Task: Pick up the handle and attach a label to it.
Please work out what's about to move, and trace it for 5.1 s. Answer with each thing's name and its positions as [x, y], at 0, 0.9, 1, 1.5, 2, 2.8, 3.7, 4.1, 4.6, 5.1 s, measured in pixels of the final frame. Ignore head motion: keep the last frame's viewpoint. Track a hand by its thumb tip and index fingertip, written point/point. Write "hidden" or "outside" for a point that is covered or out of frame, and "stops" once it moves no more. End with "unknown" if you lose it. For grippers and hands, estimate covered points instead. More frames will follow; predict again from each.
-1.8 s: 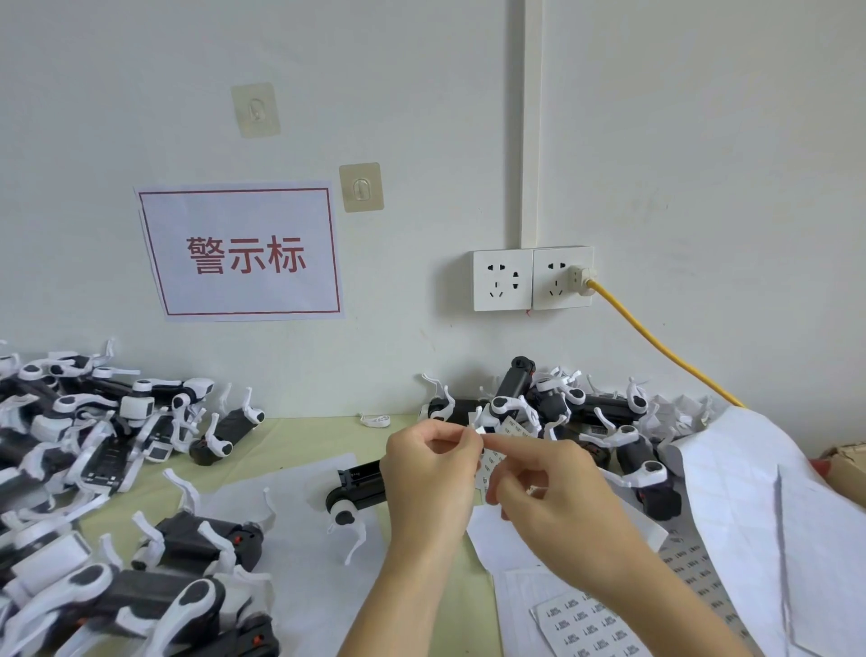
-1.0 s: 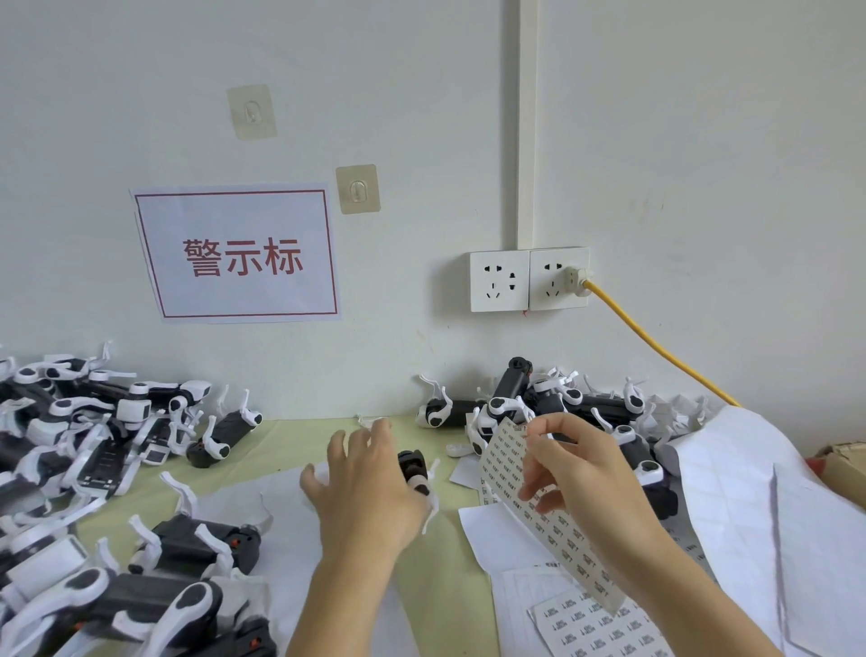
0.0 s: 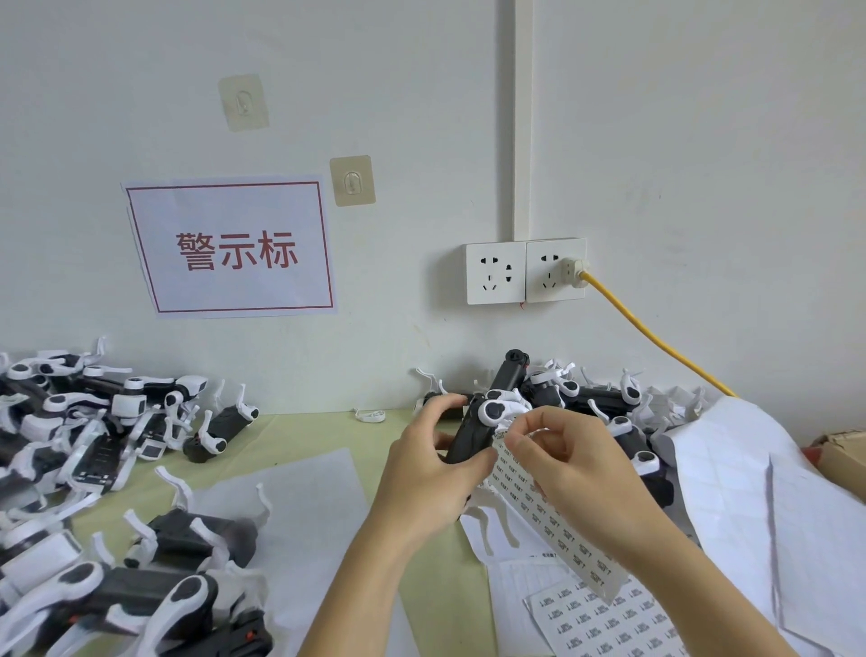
left hand: [497, 445]/[489, 399] [508, 463]/[496, 383] [508, 464]/[496, 383] [501, 471]/[497, 387] [500, 469]/[493, 386] [496, 454]/[500, 387] [498, 446]/[499, 389] [490, 450]/[498, 392] [481, 416]/[490, 387] [472, 429]/[491, 379]
right hand: [507, 432]/[509, 454] [507, 443]/[510, 463] [507, 444]/[507, 463] [501, 447]/[505, 467] [498, 450]/[503, 472] [498, 448]/[502, 469] [491, 448]/[489, 447] [487, 436]/[503, 439] [523, 421]/[527, 419] [535, 412]/[530, 408]

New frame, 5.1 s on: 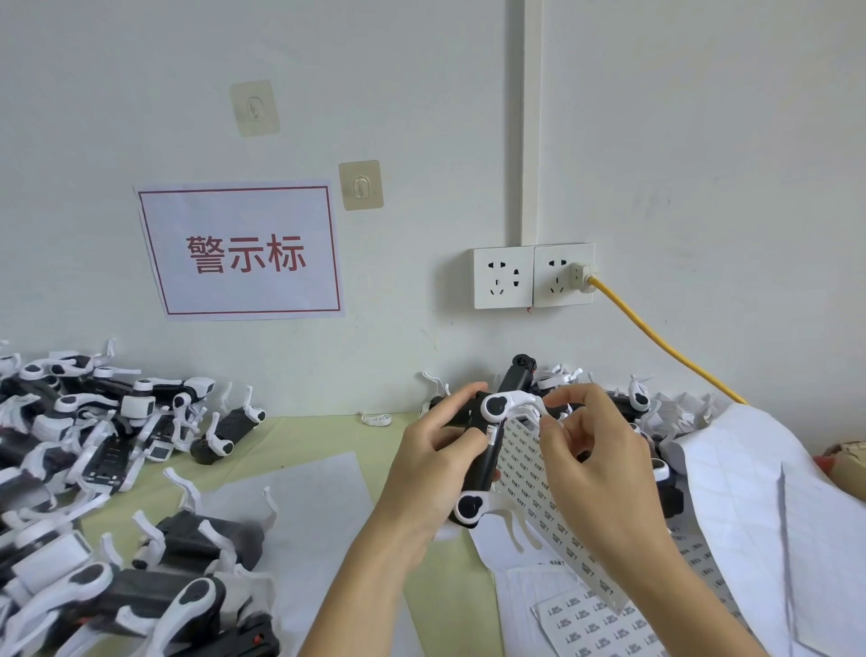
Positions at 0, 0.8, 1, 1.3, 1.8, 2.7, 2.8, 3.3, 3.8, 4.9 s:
black toy body with white legs: [483, 456] [498, 462] [509, 452] [527, 409] [480, 407] [753, 359] outside hidden hidden hidden
black toy body with white legs: [227, 432] [227, 432] [227, 432] [227, 432] [227, 432] [227, 432] [227, 432] [227, 432] [218, 419] [399, 468]
label sticker sheet: [541, 512] [541, 512] [541, 512] [541, 512] [541, 512] [541, 512] [541, 512] [541, 512] [541, 512] [606, 504]
left hand: [480, 435]/[500, 385] [491, 453]/[518, 387] [508, 443]/[508, 387] [479, 414]/[481, 426] [412, 399]/[436, 393] [496, 435]/[506, 456] [499, 431]/[509, 449] [357, 431]/[352, 415] [212, 435]/[218, 403] [424, 460]/[431, 502]
right hand: [544, 419]/[539, 414] [537, 402]/[515, 377] [552, 397]/[519, 389] [582, 384]/[560, 365] [535, 438]/[536, 369] [801, 386]/[761, 389] outside/[855, 407] [591, 420]/[557, 399] [562, 434]/[529, 415] [588, 494]/[579, 493]

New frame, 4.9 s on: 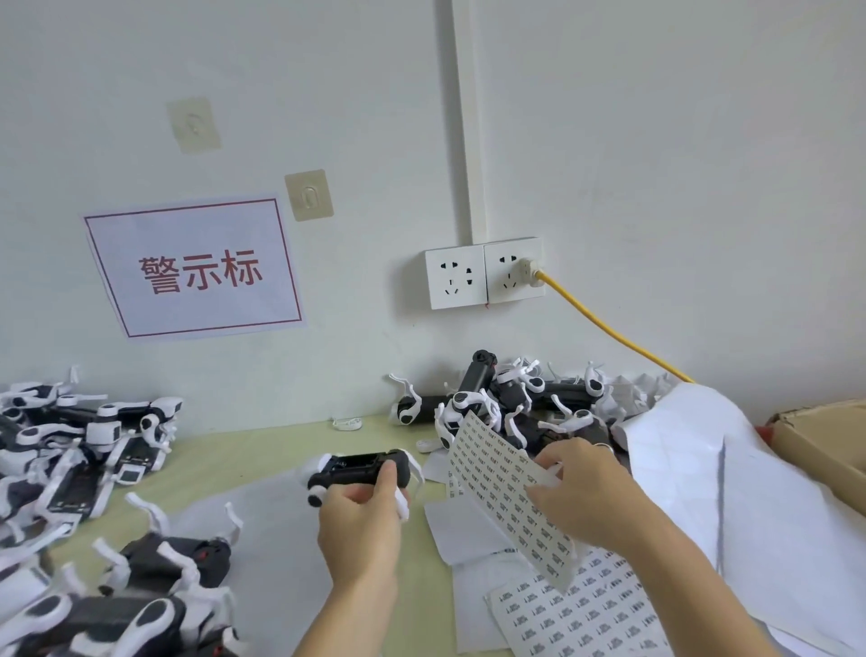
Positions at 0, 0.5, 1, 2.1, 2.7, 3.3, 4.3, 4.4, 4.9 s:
label sticker sheet: [514, 499] [504, 468] [492, 497] [487, 503] [481, 512] stops
left hand: [381, 464]/[392, 503] [425, 447]/[407, 479] [476, 425]/[476, 407] [454, 436]/[470, 444] [456, 439]/[464, 450] [455, 445]/[467, 454] [459, 444]/[469, 453] [459, 441]/[467, 453] [452, 443]/[460, 456]
right hand: [535, 483]/[528, 483] [510, 439]/[496, 446] [472, 433]/[459, 449] [471, 440]/[456, 452] [465, 448]/[437, 462] [464, 447]/[443, 460] [468, 445]/[446, 459] [469, 447]/[443, 462] [464, 441]/[446, 454]

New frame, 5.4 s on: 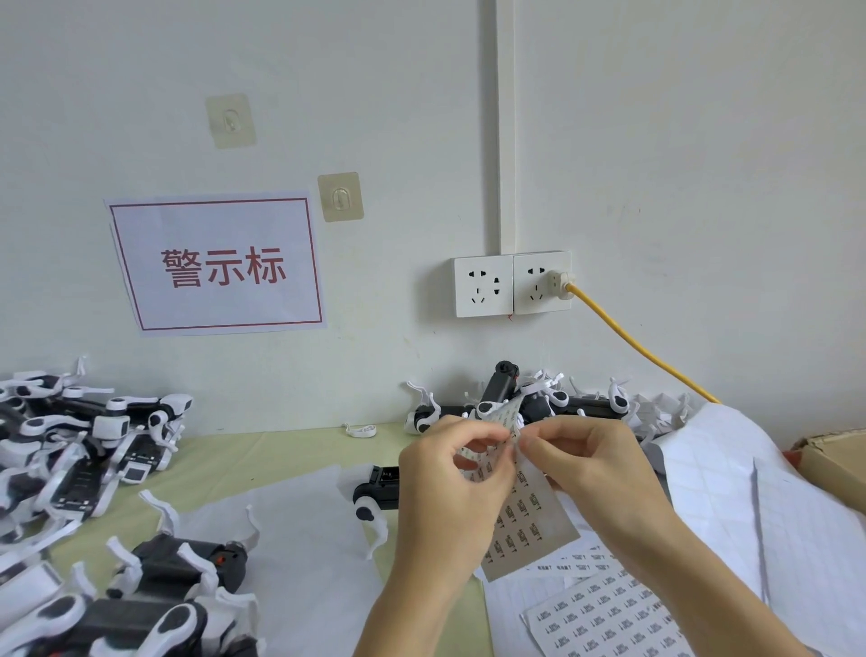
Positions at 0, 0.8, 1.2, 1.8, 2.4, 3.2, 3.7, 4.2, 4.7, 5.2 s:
black toy body with white legs: [390, 486] [390, 486] [390, 486] [390, 486] [390, 486] [413, 485] [420, 476] [464, 451] [474, 455] [470, 456]
label sticker sheet: [525, 504] [521, 518] [523, 513] [563, 499] [659, 520] stops
left hand: [514, 441]/[519, 437] [493, 449]/[500, 458] [500, 441]/[515, 449] [452, 432]/[466, 435] [457, 433]/[470, 438] [419, 521]/[420, 447] [433, 478]/[425, 458] [485, 465]/[477, 472] [500, 471]/[494, 412] [505, 472]/[500, 414]
right hand: [519, 436]/[505, 449] [507, 455]/[487, 464] [509, 447]/[494, 456] [597, 457]/[585, 484] [490, 470]/[443, 454] [544, 438]/[528, 446] [513, 440]/[513, 458] [498, 450]/[499, 460] [500, 459]/[501, 469] [495, 462]/[496, 471]

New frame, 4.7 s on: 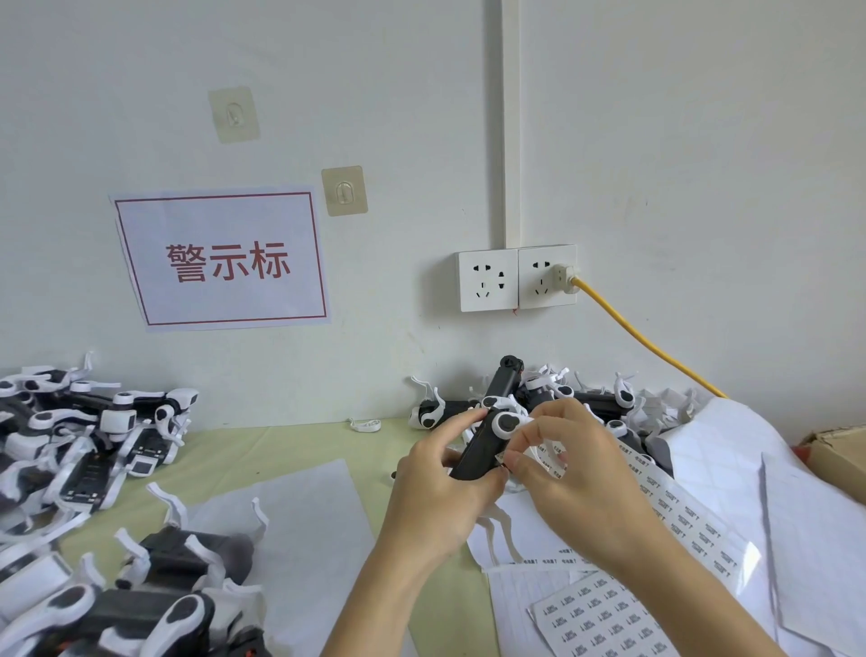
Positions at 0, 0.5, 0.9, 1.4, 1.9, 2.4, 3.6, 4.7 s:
left hand: [505, 465]/[499, 406] [510, 466]/[506, 408] [510, 468]/[508, 406] [507, 451]/[509, 400] [508, 452]/[507, 399] [503, 450]/[505, 401] [501, 460]/[510, 404] [508, 442]/[512, 398]
right hand: [505, 453]/[506, 462] [500, 455]/[502, 464] [499, 454]/[499, 466] [504, 446]/[501, 455] [505, 445]/[502, 453] [505, 447]/[502, 453] [505, 441]/[521, 451] [533, 422]/[502, 413]

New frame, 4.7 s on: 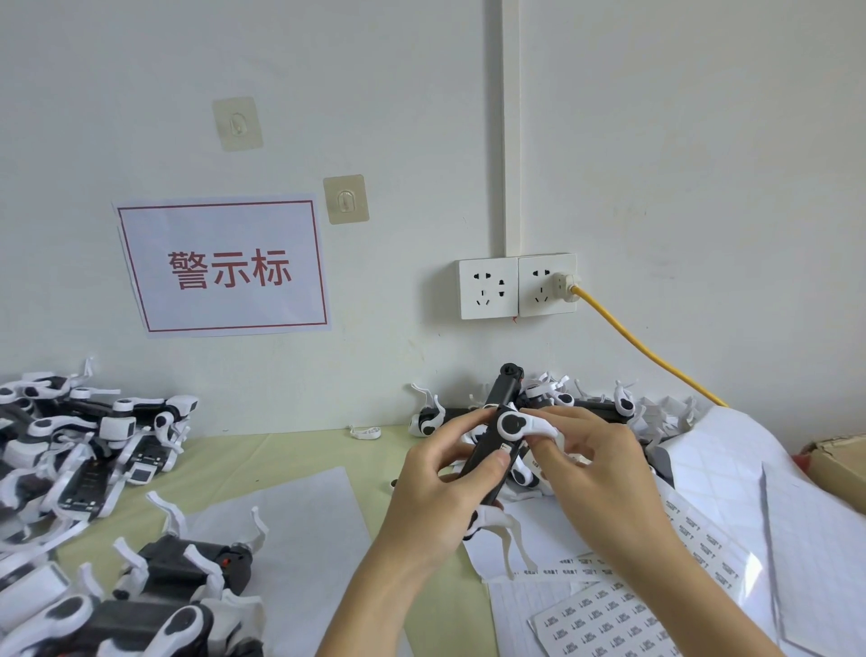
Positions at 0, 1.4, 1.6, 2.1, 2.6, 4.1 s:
black toy body with white legs: [490, 461] [485, 425] [481, 427] [517, 437] [638, 400] hidden
left hand: [509, 452]/[513, 408] [447, 408]/[443, 414] [446, 402]/[441, 406] [446, 417]/[476, 416] [443, 423]/[460, 439] [193, 445]/[158, 392]
right hand: [533, 431]/[502, 422] [541, 409]/[525, 394] [523, 425]/[527, 406] [571, 405]/[546, 413] [688, 396]/[661, 413] [521, 488]/[486, 463]

